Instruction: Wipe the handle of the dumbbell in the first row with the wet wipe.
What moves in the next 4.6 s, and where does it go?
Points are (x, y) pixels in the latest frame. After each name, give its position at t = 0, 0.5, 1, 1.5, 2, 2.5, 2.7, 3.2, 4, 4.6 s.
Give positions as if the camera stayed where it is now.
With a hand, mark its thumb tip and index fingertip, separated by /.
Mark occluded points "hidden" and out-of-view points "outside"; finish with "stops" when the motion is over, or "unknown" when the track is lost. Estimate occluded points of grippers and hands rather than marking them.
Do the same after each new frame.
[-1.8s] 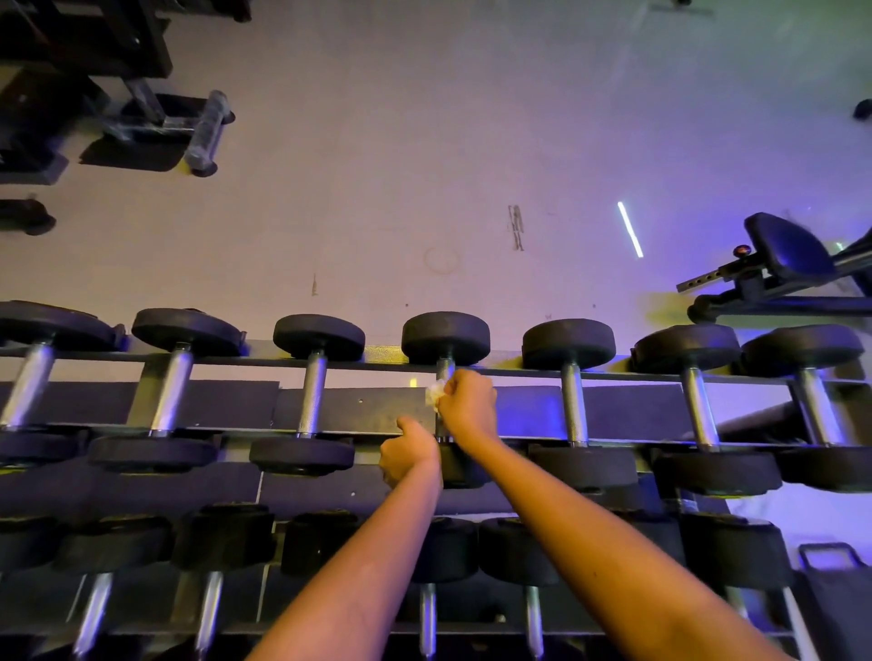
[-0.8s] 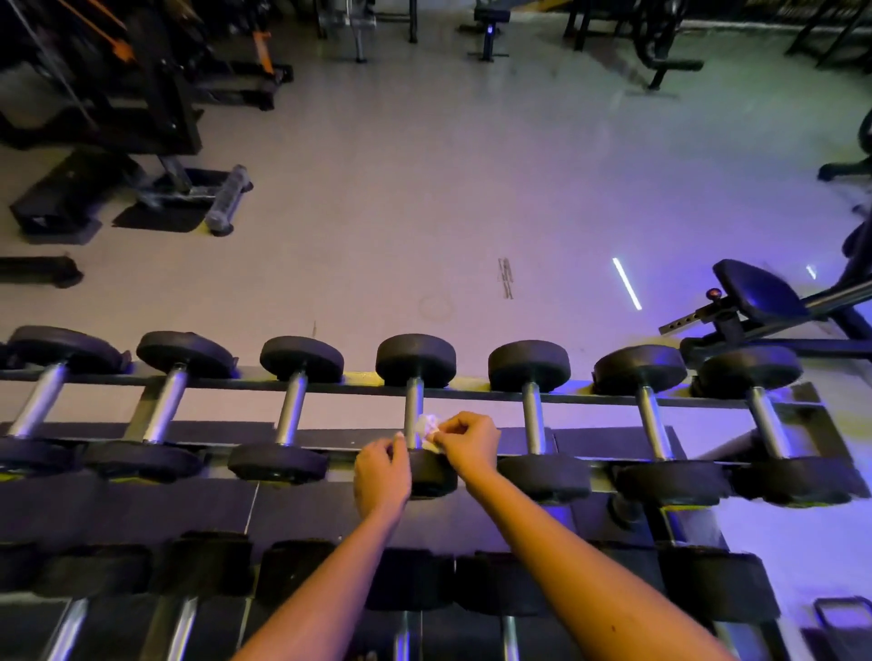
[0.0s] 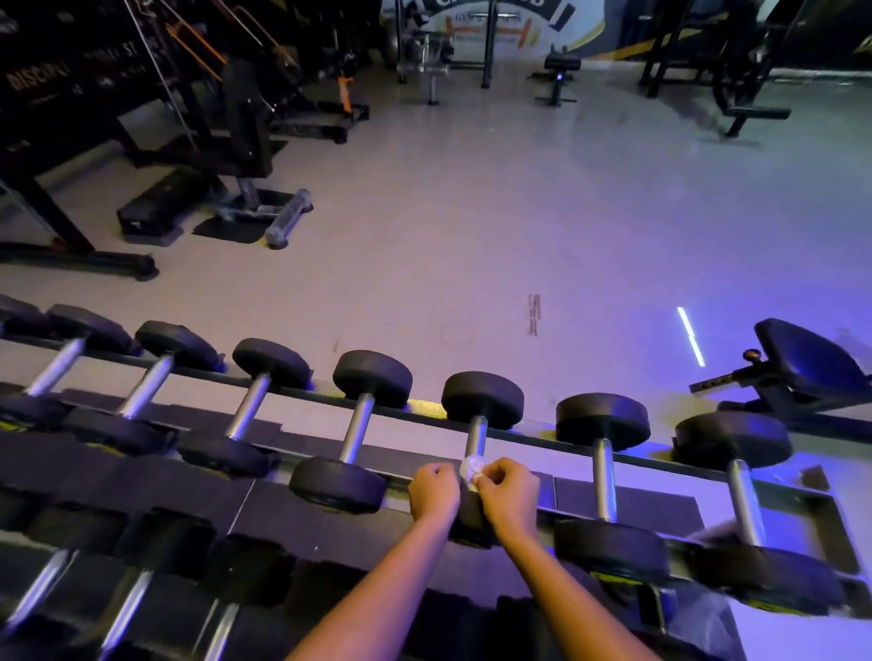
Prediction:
crumpled white wet wipe: (471, 470) (475, 438) (466, 473) (484, 420) (486, 442) (478, 477) (485, 444) (477, 475) (464, 466) (459, 473)
left hand: (444, 467)/(455, 472) (442, 458)/(452, 476) (441, 457)/(454, 475) (441, 454)/(453, 479) (440, 458)/(451, 483) (440, 454)/(449, 474) (441, 455)/(450, 477) (441, 453)/(451, 474) (440, 453)/(448, 476) (439, 443)/(414, 444)
right hand: (479, 480)/(481, 485) (485, 447)/(480, 450) (479, 481)/(473, 481) (488, 432)/(491, 425) (489, 458)/(489, 447) (482, 495)/(485, 488) (488, 457)/(488, 447) (482, 488)/(482, 484) (471, 465)/(472, 469) (464, 477)/(465, 480)

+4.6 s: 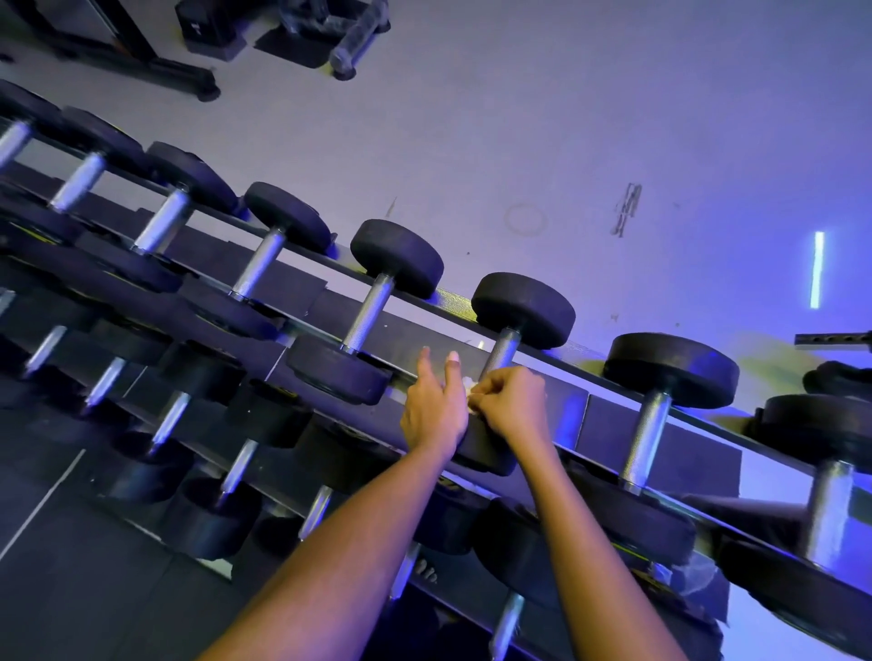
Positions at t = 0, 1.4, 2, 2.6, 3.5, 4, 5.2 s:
crumpled white wet wipe: (470, 390) (510, 337) (514, 341) (482, 394) (515, 336) (509, 362) (493, 395)
left hand: (452, 354)/(426, 346) (452, 354)/(446, 364) (452, 354)/(451, 372) (451, 356)/(450, 372) (451, 356)/(453, 373) (451, 356)/(451, 373) (458, 370)/(462, 393)
right hand: (474, 396)/(476, 400) (505, 333)/(518, 342) (506, 335)/(515, 350) (478, 401)/(490, 408) (515, 338)/(519, 343) (507, 365)/(510, 368) (498, 407)/(497, 408)

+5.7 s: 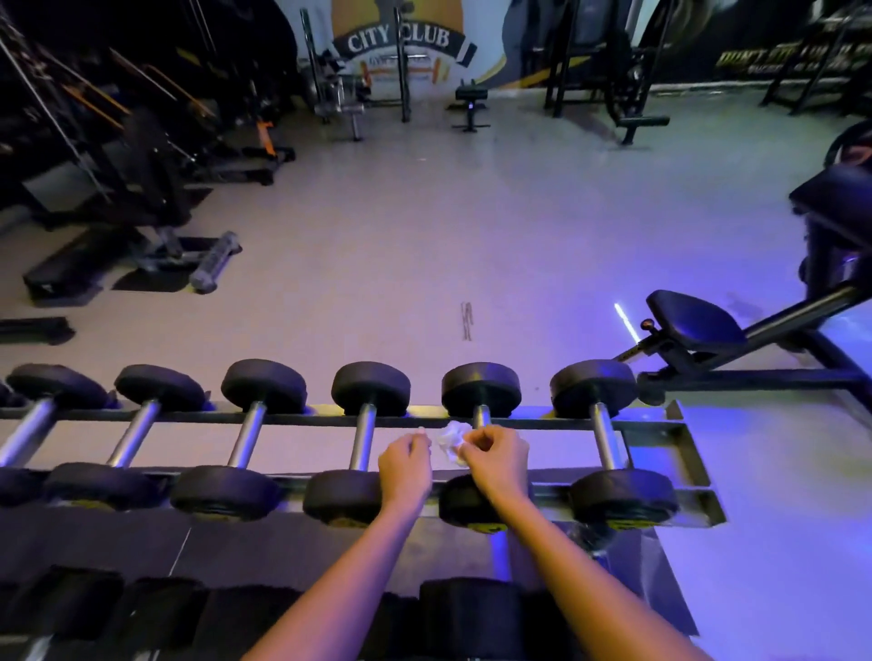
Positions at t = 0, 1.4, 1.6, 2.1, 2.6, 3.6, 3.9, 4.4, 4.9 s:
crumpled white wet wipe: (454, 439) (488, 461) (485, 422) (489, 462) (491, 428) (472, 450) (470, 410) (483, 420) (489, 461)
left hand: (420, 433)/(436, 450) (448, 447)/(454, 465) (449, 447)/(459, 464) (452, 442)/(462, 463) (448, 439)/(459, 463) (436, 429)/(454, 455) (439, 428)/(458, 456) stops
right hand: (462, 446)/(461, 452) (496, 468)/(497, 467) (499, 429)/(494, 435) (499, 469)/(498, 467) (495, 445)/(494, 436) (485, 454)/(487, 462) (484, 418)/(485, 423) (492, 426)/(491, 429) (493, 470)/(495, 470)

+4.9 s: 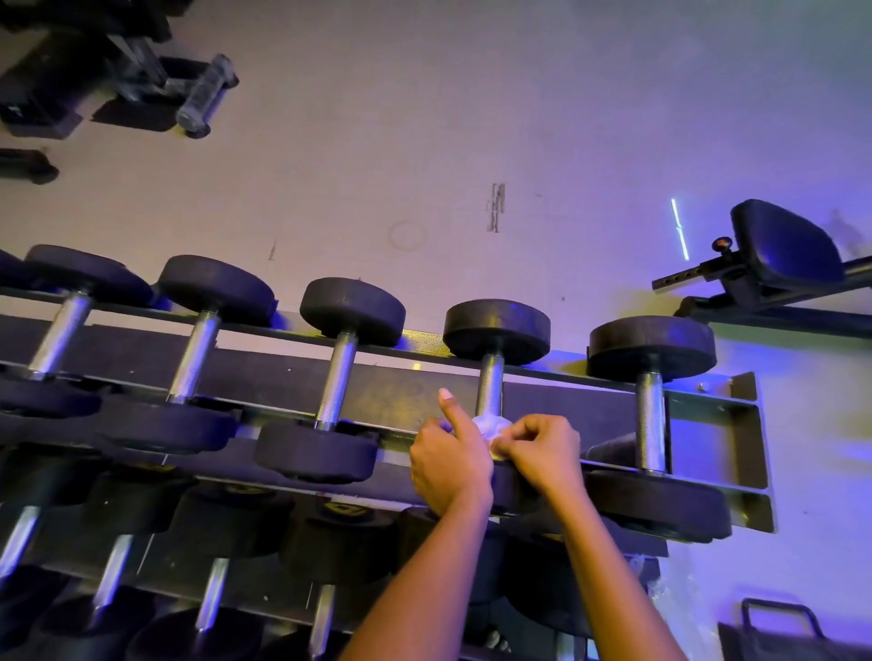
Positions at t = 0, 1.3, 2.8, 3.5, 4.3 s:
crumpled white wet wipe: (492, 432) (497, 356) (501, 432) (494, 433) (481, 409)
right hand: (495, 445)/(497, 446) (507, 354)/(508, 364) (508, 437)/(513, 440) (496, 437)/(505, 444) (485, 402)/(497, 426)

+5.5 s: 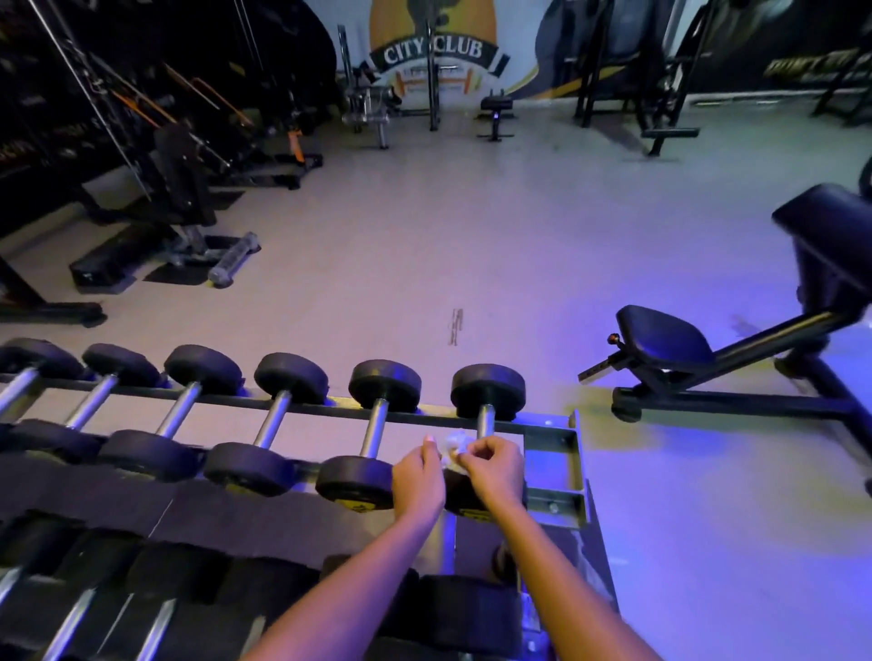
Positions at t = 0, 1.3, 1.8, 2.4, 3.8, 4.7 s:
crumpled white wet wipe: (456, 450) (485, 446) (484, 441) (491, 422) (489, 432) (489, 457)
left hand: (427, 437)/(443, 467) (461, 427)/(459, 461) (465, 427)/(460, 462) (468, 424)/(466, 460) stops
right hand: (458, 455)/(465, 457) (491, 447)/(491, 447) (494, 447)/(493, 445) (496, 426)/(494, 426) (487, 433)/(490, 439) (479, 453)/(487, 458)

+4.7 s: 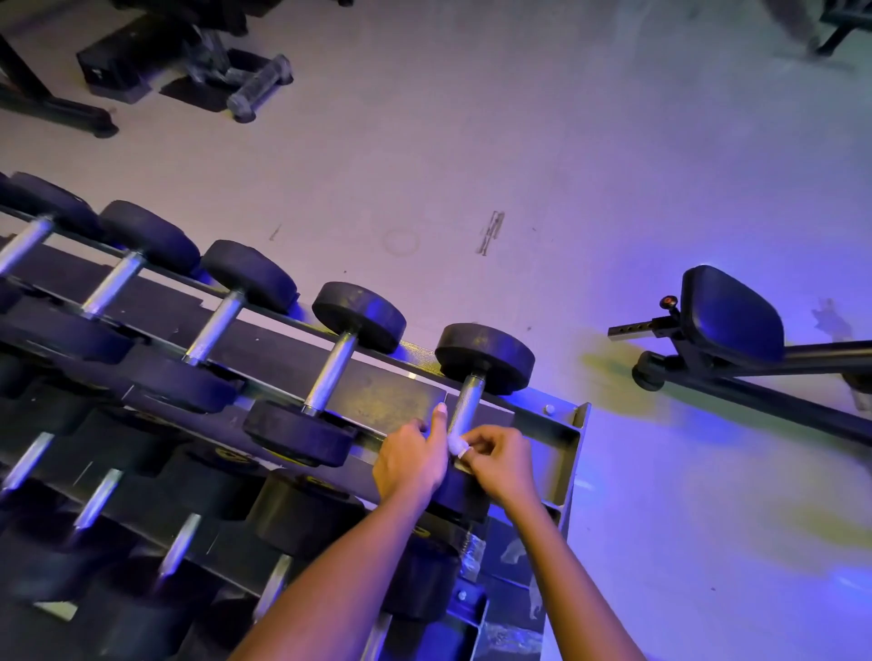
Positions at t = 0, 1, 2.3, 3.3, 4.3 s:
crumpled white wet wipe: (459, 448) (488, 380) (460, 418) (478, 381) (480, 383)
right hand: (449, 440)/(457, 450) (488, 375)/(487, 380) (458, 412)/(460, 420) (479, 378)/(478, 376) (483, 379)/(485, 384)

